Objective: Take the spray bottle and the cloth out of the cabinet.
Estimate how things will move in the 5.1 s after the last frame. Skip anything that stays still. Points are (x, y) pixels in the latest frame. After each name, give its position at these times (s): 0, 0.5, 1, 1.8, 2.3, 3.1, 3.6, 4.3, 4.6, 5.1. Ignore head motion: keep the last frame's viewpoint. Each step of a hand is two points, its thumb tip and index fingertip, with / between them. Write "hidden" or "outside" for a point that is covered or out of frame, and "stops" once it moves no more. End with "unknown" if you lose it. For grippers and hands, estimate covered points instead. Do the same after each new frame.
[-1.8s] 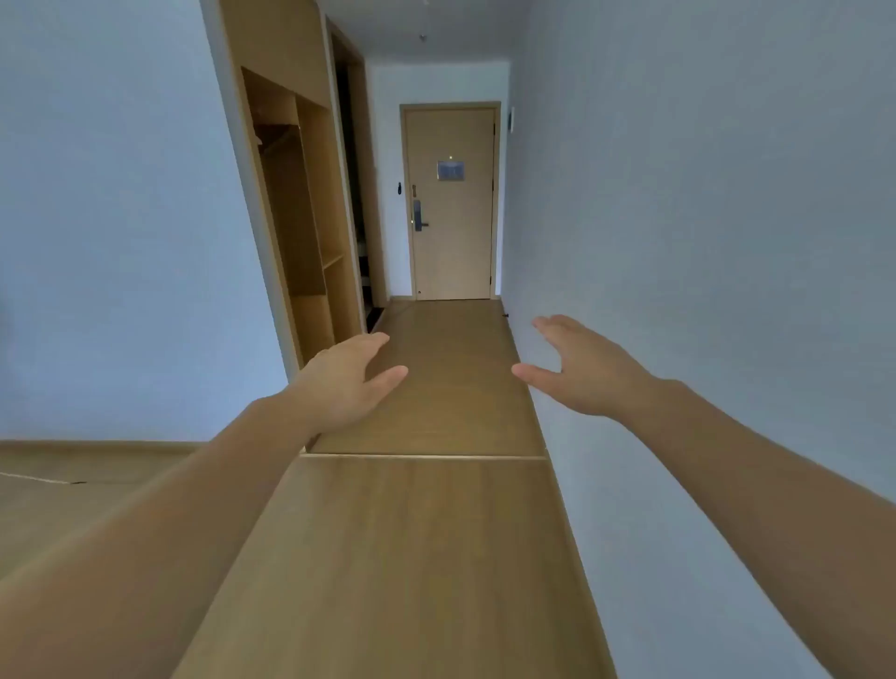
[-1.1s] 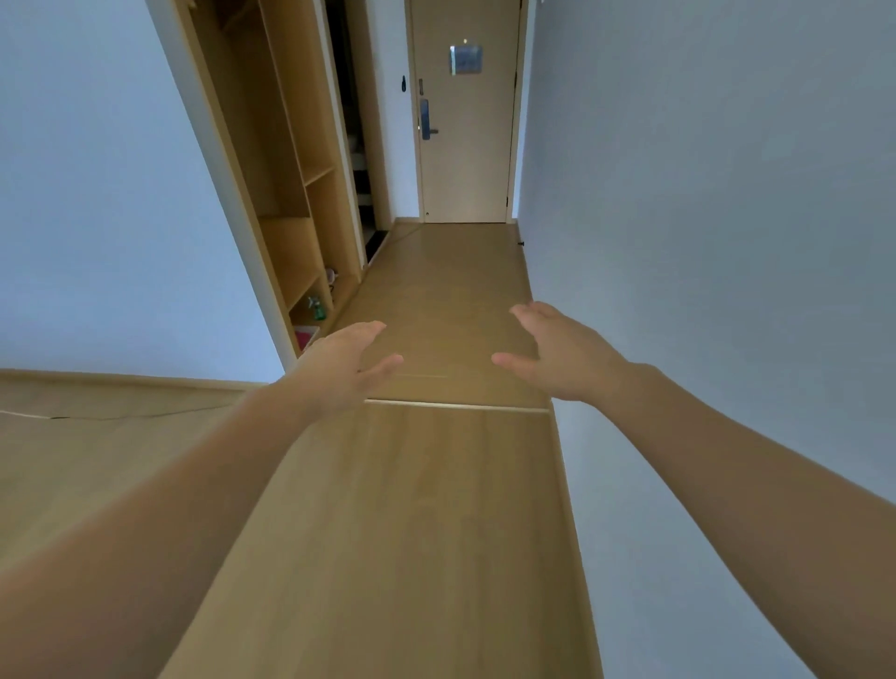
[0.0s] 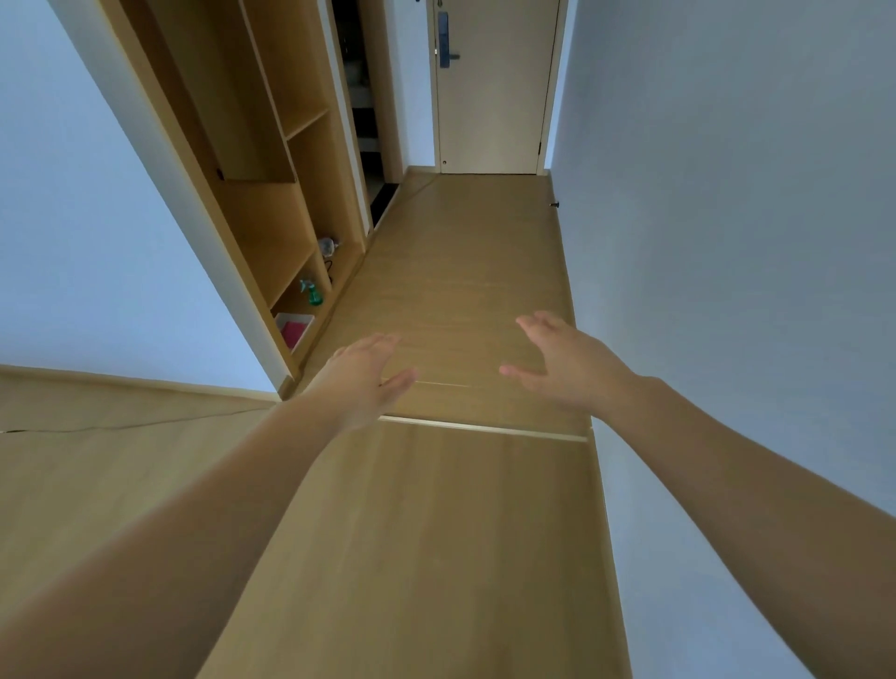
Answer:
left hand: (415, 370)/(400, 330) (443, 289)/(428, 266) (438, 252)/(417, 241) (381, 194)/(369, 191) (380, 173)/(369, 172) (327, 162)/(308, 166) (302, 160)/(283, 160) (283, 153)/(264, 157) (276, 175)/(258, 178) (297, 236)/(284, 240)
right hand: (499, 365)/(518, 313) (506, 274)/(512, 241) (487, 228)/(485, 204) (421, 172)/(420, 157) (414, 149)/(405, 138) (352, 142)/(339, 134) (320, 143)/(306, 136) (289, 145)/(273, 142) (286, 166)/(271, 164) (305, 224)/(294, 225)

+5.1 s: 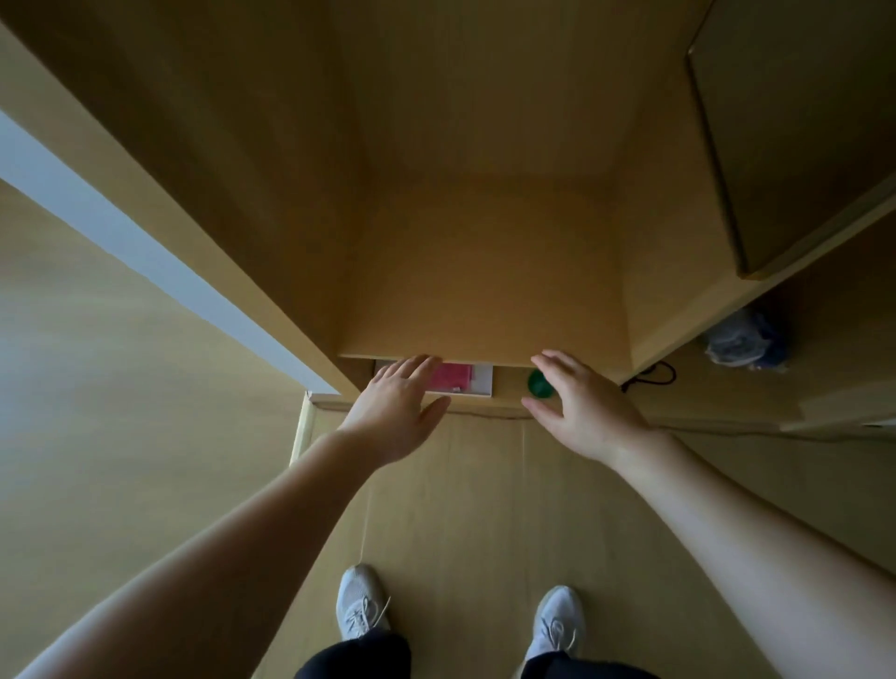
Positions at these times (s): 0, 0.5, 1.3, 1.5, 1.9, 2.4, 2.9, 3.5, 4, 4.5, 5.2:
green spray bottle: (539, 384) (539, 384) (539, 384) (539, 384) (545, 387) (511, 422) (477, 431) (422, 429) (401, 437) (397, 437) (436, 437)
pink cloth: (448, 378) (448, 378) (448, 378) (448, 378) (448, 378) (448, 378) (448, 378) (448, 378) (448, 378) (429, 378) (435, 439)
left hand: (447, 394)/(436, 353) (454, 422)/(451, 391) (474, 408)/(478, 383) (475, 410)/(480, 386) (473, 415)/(479, 390) (481, 417)/(486, 390) (470, 425)/(467, 417) (424, 422)/(419, 418) (402, 426)/(396, 420) (397, 427)/(394, 420) (434, 428)/(437, 415)
right hand: (523, 396)/(532, 352) (495, 427)/(501, 393) (530, 396)/(538, 368) (542, 385)/(553, 356) (558, 383)/(558, 363) (519, 409)/(515, 397) (478, 425)/(469, 416) (450, 412)/(447, 398) (422, 391)/(425, 373) (445, 371)/(441, 369) (445, 411)/(436, 408)

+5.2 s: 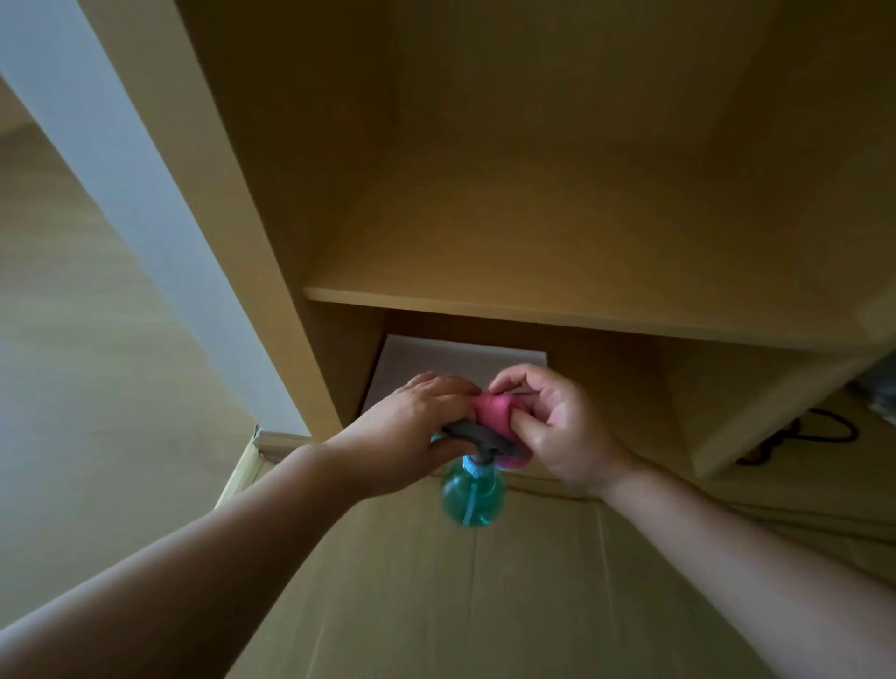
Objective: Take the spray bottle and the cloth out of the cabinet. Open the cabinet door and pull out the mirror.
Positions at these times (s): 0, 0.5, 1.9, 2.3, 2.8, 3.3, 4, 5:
green spray bottle: (473, 480) (554, 349) hidden hidden hidden hidden hidden hidden
pink cloth: (503, 423) (633, 204) hidden hidden hidden hidden hidden hidden
left hand: (479, 444)/(482, 422) (565, 303)/(558, 287) unknown
right hand: (502, 410)/(488, 393) (600, 248)/(571, 234) unknown

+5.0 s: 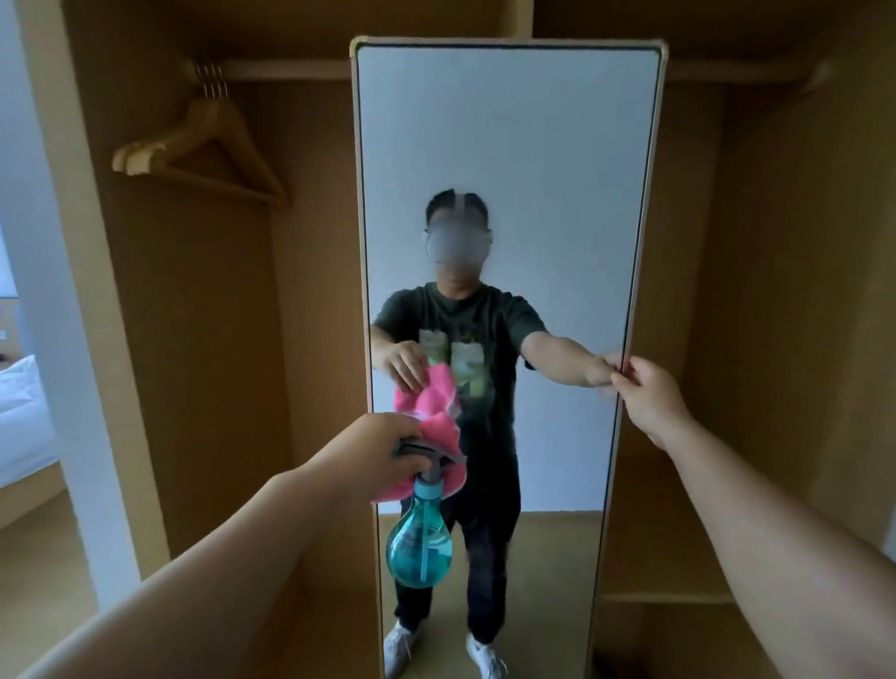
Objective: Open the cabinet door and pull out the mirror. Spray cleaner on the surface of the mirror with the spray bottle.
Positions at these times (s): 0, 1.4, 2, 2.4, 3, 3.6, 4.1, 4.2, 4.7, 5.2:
green spray bottle: (421, 524) (471, 517) (529, 453) (656, 281) (690, 269) (665, 319) (632, 304) (624, 302) (579, 309) (541, 331)
pink cloth: (431, 455) (417, 485) (448, 398) (429, 321) (435, 323) (417, 330) (384, 345) (365, 355) (297, 401) (259, 427)
left hand: (429, 460)/(426, 462) (426, 445)/(403, 464) (440, 380)/(452, 387) (409, 304)/(425, 305) (415, 304)/(434, 307) (397, 313)/(414, 315) (349, 323)/(370, 328) (330, 336)/(351, 329) (321, 404)/(301, 371) (257, 423)/(262, 400)
right hand: (611, 373)/(611, 363) (449, 451)/(463, 400) (512, 367)/(492, 349) (634, 207)/(627, 191) (681, 196)/(676, 177) (645, 249)/(630, 237) (610, 235)/(606, 213) (599, 233)/(596, 213) (563, 236)/(548, 225) (522, 255)/(513, 236)

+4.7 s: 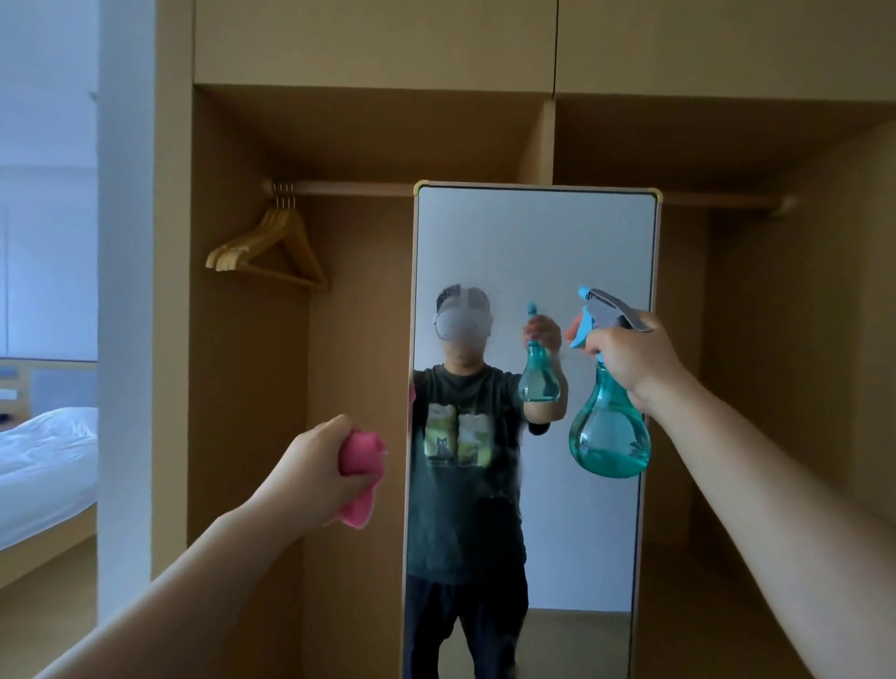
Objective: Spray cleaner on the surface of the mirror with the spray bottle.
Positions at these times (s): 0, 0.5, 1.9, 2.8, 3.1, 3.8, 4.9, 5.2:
green spray bottle: (609, 402) (578, 420) (558, 596) (653, 617) (686, 626) outside outside outside
pink cloth: (360, 475) (324, 498) (332, 569) (379, 568) (399, 570) (408, 604) (389, 647) (371, 648)
left hand: (381, 478)/(365, 448) (321, 495)/(330, 473) (347, 560)/(349, 544) (395, 563)/(393, 550) (413, 567)/(413, 555) (425, 599)/(426, 584) (406, 641)/(405, 626) (392, 642)/(388, 624)
right hand: (592, 341)/(581, 333) (559, 355)/(553, 340) (530, 517)/(520, 521) (622, 534)/(617, 520) (657, 538)/(648, 516) (667, 619)/(671, 592) (617, 673)/(613, 645) (592, 670)/(584, 667)

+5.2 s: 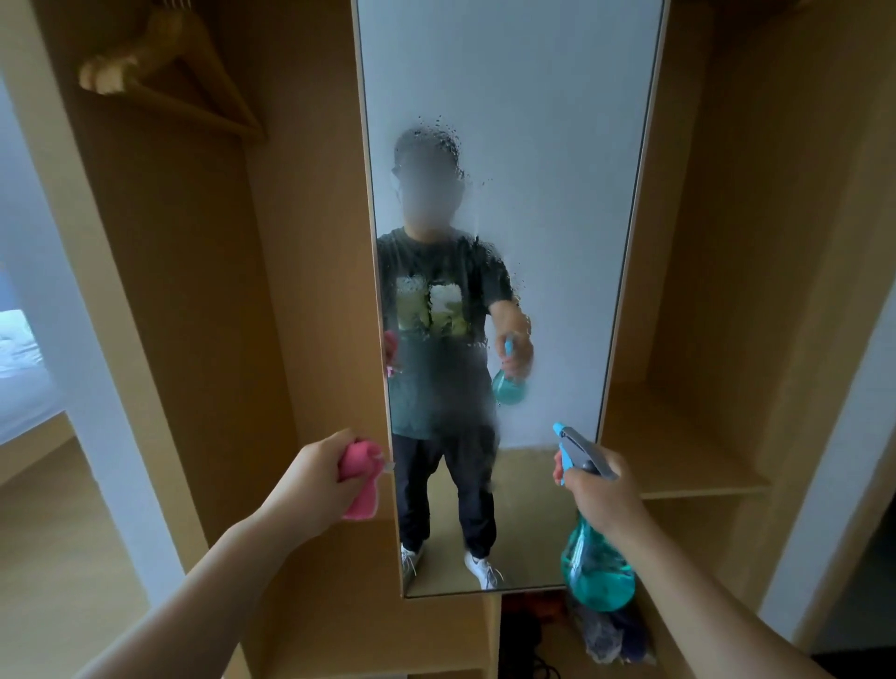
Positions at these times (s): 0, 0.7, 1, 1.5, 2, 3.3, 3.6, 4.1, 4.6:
green spray bottle: (595, 540) (526, 533) (527, 536) (523, 564) (516, 623) (636, 657) (642, 668) outside (626, 659)
pink cloth: (361, 476) (317, 498) (320, 498) (326, 524) (323, 573) (412, 565) (420, 570) (421, 605) (440, 546)
left hand: (380, 470)/(375, 456) (334, 492)/(332, 474) (334, 493)/(335, 475) (338, 522)/(338, 501) (338, 565)/(340, 545) (425, 560)/(425, 542) (433, 570)/(434, 547) (436, 604)/(432, 590) (445, 550)/(450, 526)
right hand: (563, 473)/(556, 472) (496, 469)/(482, 467) (495, 469)/(483, 466) (493, 502)/(491, 499) (485, 558)/(472, 546) (607, 578)/(593, 567) (610, 593)/(595, 571) (592, 618)/(581, 599) (594, 596)/(579, 580)

